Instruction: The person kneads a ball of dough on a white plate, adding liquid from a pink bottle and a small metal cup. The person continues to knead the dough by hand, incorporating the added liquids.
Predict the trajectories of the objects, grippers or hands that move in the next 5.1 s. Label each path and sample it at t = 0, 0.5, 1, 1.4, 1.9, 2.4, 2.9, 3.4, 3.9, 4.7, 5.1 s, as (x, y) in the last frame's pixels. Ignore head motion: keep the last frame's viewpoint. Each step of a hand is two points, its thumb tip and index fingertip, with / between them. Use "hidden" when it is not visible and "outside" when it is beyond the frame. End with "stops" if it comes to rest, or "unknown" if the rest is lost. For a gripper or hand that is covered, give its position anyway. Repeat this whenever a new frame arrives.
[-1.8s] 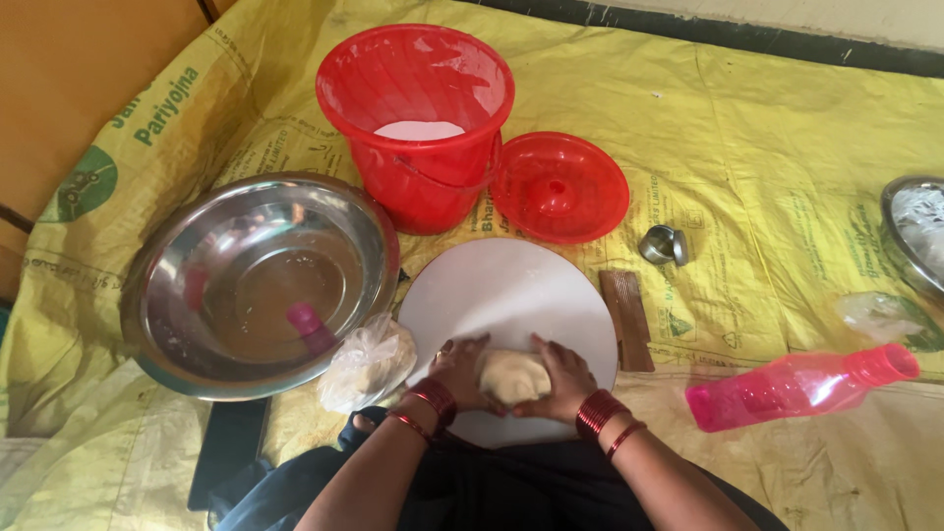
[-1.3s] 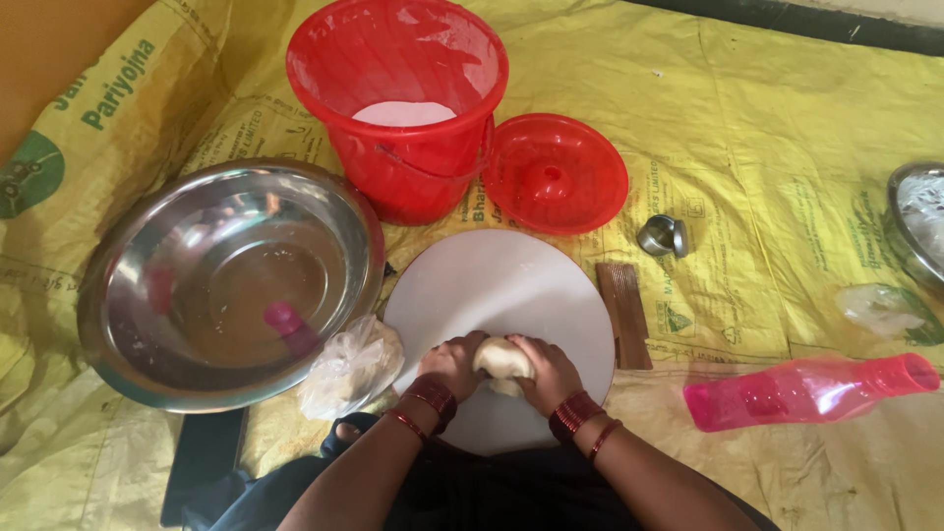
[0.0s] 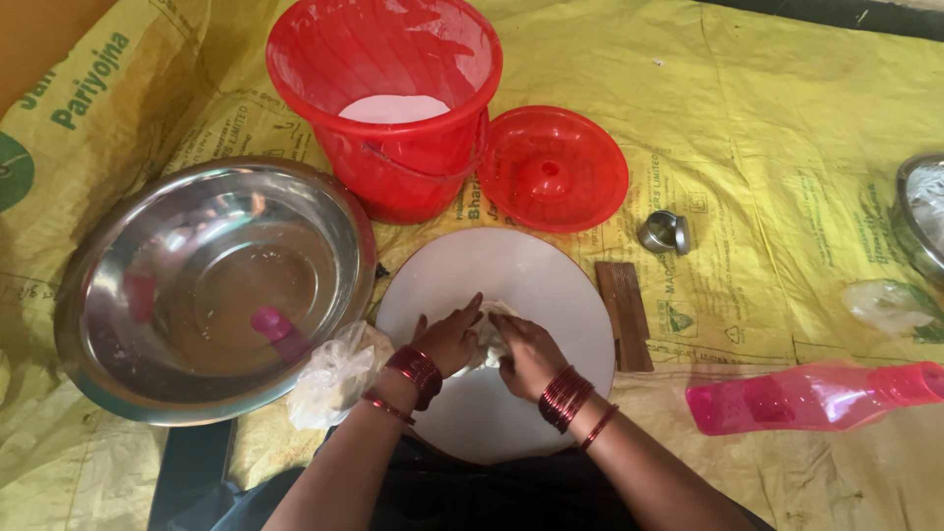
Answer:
ball of dough: (491, 336) (514, 348) (503, 346) (495, 343) (488, 340) (465, 363) stops
small metal cup: (659, 232) (659, 232) (659, 232) (657, 230) (599, 232) (487, 357) (436, 351) (444, 342) (451, 343) stops
left hand: (474, 335)/(479, 296) (497, 333)/(492, 309) (504, 357)/(490, 313) (504, 358)/(488, 314) (496, 356)/(478, 312) (494, 397)/(470, 301) (468, 371)/(436, 293) (454, 368)/(452, 292) (464, 364)/(465, 296) (461, 347)/(472, 297) (461, 341)/(474, 297)
right hand: (506, 358)/(493, 314) (526, 402)/(495, 379) (637, 254)/(635, 252) (654, 255)/(659, 252) (610, 258)/(610, 255) (533, 369)/(526, 363) (533, 296)/(521, 283) (509, 320)/(495, 323) (500, 329)/(477, 329) (487, 331)/(473, 332) (487, 330)/(472, 330)

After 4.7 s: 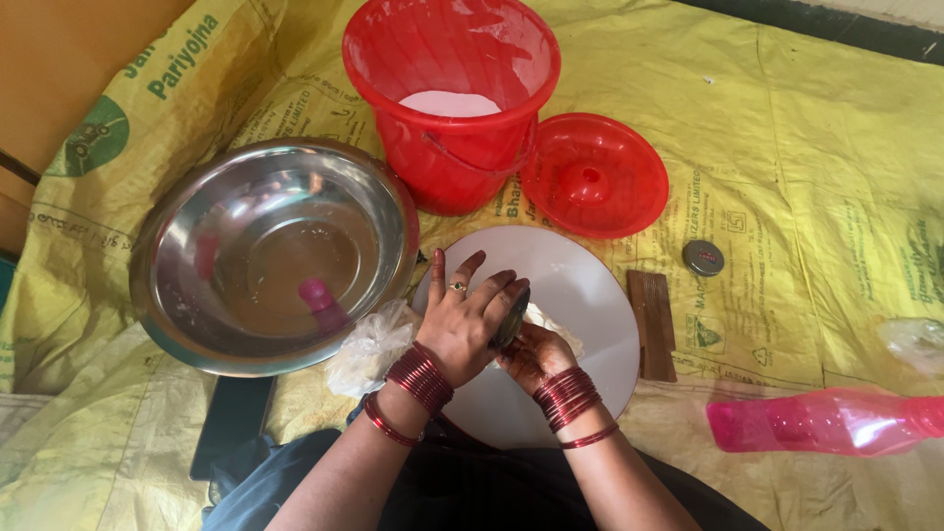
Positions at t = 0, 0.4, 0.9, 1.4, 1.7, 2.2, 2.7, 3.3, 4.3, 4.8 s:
ball of dough: (553, 327) (553, 327) (553, 327) (553, 327) (553, 327) (553, 327) (553, 327) (553, 327) (489, 346) (495, 337)
small metal cup: (509, 317) (511, 317) (508, 317) (492, 301) (487, 296) (431, 249) (360, 231) (392, 245) (282, 226) (342, 253)
left hand: (503, 327)/(521, 279) (505, 321)/(522, 280) (501, 324)/(524, 281) (492, 335)/(487, 261) (491, 330)/(478, 259) (463, 277)/(406, 212) (404, 251)/(322, 194) (433, 270)/(355, 201) (327, 245)/(255, 227) (373, 268)/(321, 248)
right hand: (521, 320)/(508, 320) (522, 319)/(507, 318) (524, 322)/(511, 321) (536, 315)/(515, 312) (552, 306)/(530, 301) (569, 318)/(551, 328) (545, 289)/(532, 298) (544, 295)/(535, 307) (527, 355)/(531, 338) (537, 357)/(540, 338)

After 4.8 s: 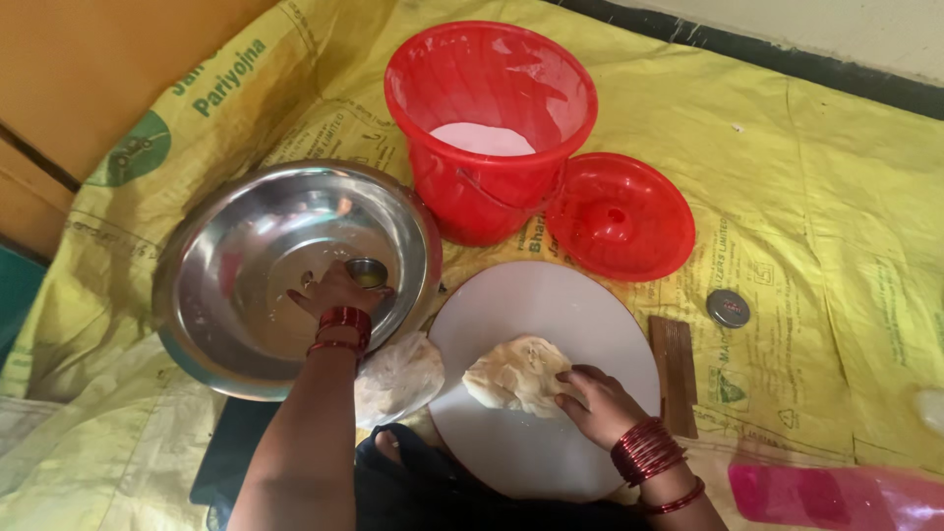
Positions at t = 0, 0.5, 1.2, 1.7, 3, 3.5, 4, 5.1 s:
ball of dough: (519, 376) (516, 380) (515, 376) (510, 359) (539, 372) (545, 358) (522, 385) (512, 384)
small metal cup: (366, 276) (350, 287) stops
left hand: (394, 293)/(344, 268) (354, 271)/(342, 249) (478, 408)/(467, 382) (470, 396)/(458, 379) (441, 345)/(427, 333) (430, 344)/(415, 326) (432, 347)/(417, 328) (425, 347)/(408, 328)
right hand: (558, 398)/(560, 377) (550, 391)/(552, 364) (499, 412)/(529, 339) (515, 362)/(528, 330) (459, 367)/(482, 350) (467, 326)/(489, 320) (473, 423)/(475, 384) (521, 394)/(507, 362)

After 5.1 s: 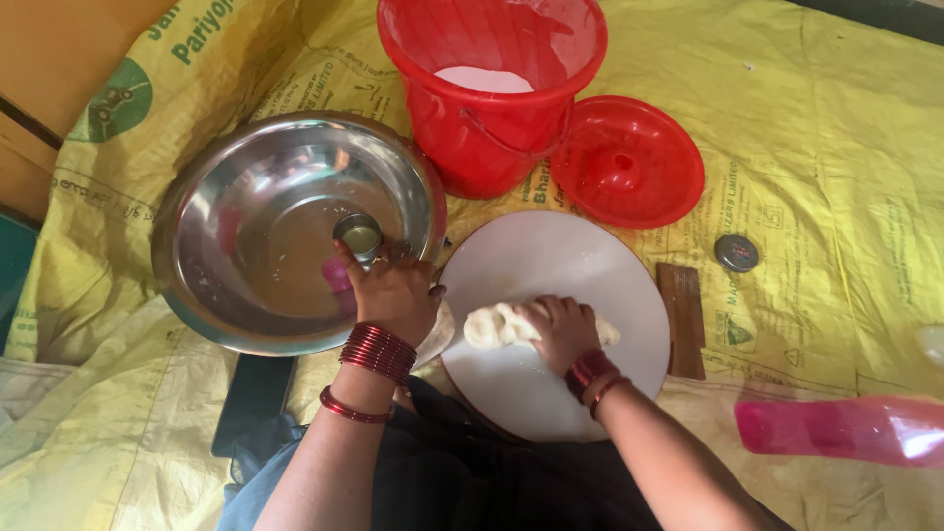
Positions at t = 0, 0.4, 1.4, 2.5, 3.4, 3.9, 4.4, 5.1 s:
ball of dough: (528, 326) (512, 298) (517, 366) (477, 400) stops
clear plastic bag: (435, 333) (435, 333) (387, 375) (332, 396) (349, 374) (393, 366) (399, 386) (482, 324)
lump of dough: hidden hidden hidden (406, 329) hidden hidden (405, 351) (477, 282)
left hand: (439, 293)/(421, 274) (393, 306)/(373, 298) (395, 286)/(373, 287) (400, 283)/(401, 272) (421, 293)/(420, 281) (448, 304)/(448, 325) (382, 279)/(390, 267) (456, 260)/(446, 240)
right hand: (534, 340)/(520, 309) (523, 286)/(531, 270) (543, 340)/(538, 323) (445, 347)/(459, 343) (400, 324)/(396, 319) (444, 292)/(420, 289) (423, 344)/(419, 316) (515, 290)/(516, 261)

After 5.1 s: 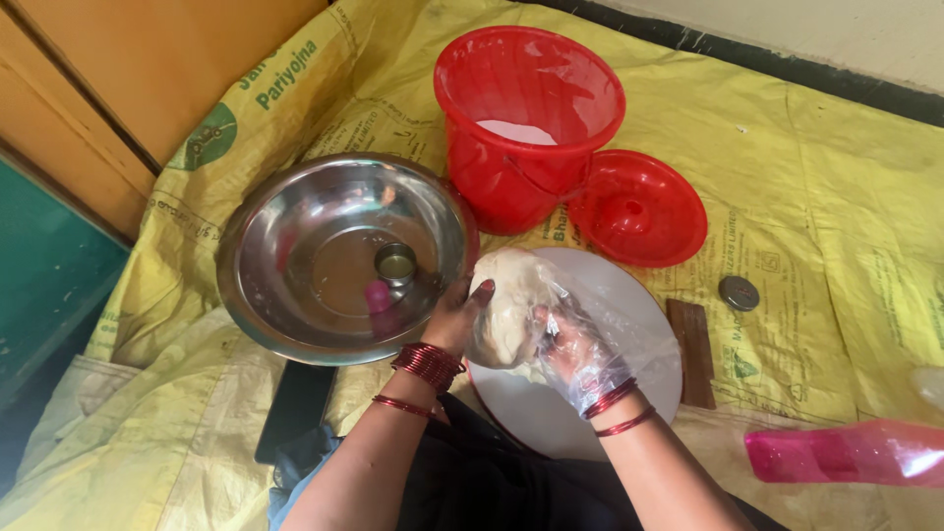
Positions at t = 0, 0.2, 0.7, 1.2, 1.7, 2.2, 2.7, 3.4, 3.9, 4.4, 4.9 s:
clear plastic bag: (538, 322) (552, 328) (572, 329) (555, 310) (562, 287) (550, 293) (542, 280) (501, 225) (498, 225) (498, 225) (498, 216)
lump of dough: (509, 305) (521, 313) (521, 314) (530, 294) (582, 276) (616, 288) (707, 251) (562, 343) (555, 345) (548, 348) (557, 329)
left hand: (494, 284)/(480, 268) (503, 286)/(487, 252) (487, 287)/(483, 285) (471, 284)/(464, 288) (471, 283)/(476, 281) (456, 275)/(463, 275) (446, 270)/(456, 270) (397, 247)/(413, 241) (393, 247)/(408, 242) (389, 248)/(410, 245) (395, 242)/(411, 238)
right hand: (544, 313)/(543, 289) (539, 314)/(539, 278) (526, 312)/(542, 276) (533, 307)/(555, 266) (608, 280)/(627, 249) (650, 277)/(645, 245) (767, 240)/(756, 219) (566, 336)/(554, 311) (559, 361)/(568, 323) (546, 353)/(559, 326) (557, 319)/(570, 311)

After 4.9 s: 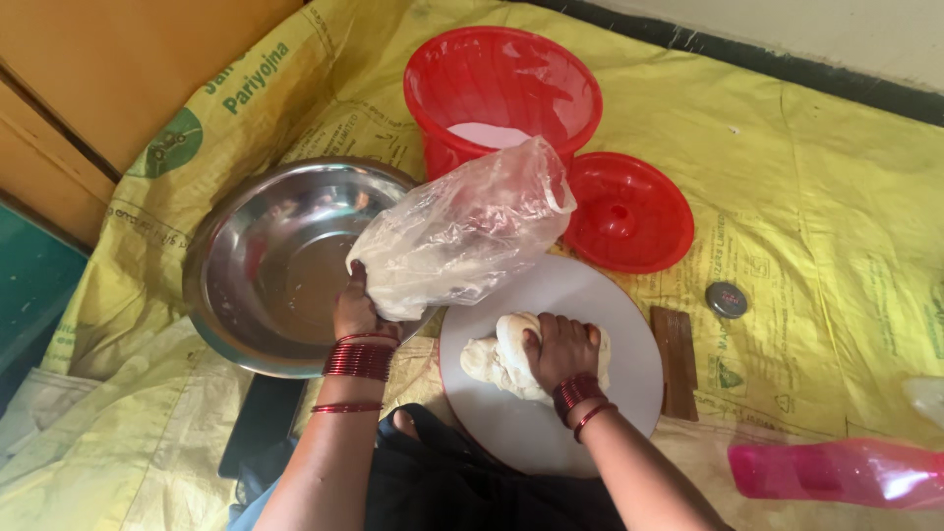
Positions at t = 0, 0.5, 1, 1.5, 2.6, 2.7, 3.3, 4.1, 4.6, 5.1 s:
clear plastic bag: (465, 230) (506, 64) (529, 110) (538, 98) (533, 95) (531, 80) (525, 85) (526, 69) (524, 103) (537, 66)
left hand: (357, 261)/(376, 255) (417, 19)/(429, 37) (522, 59)/(512, 58) (534, 47)/(541, 40) (523, 48)/(528, 53) (519, 21)/(527, 26) outside outside outside outside

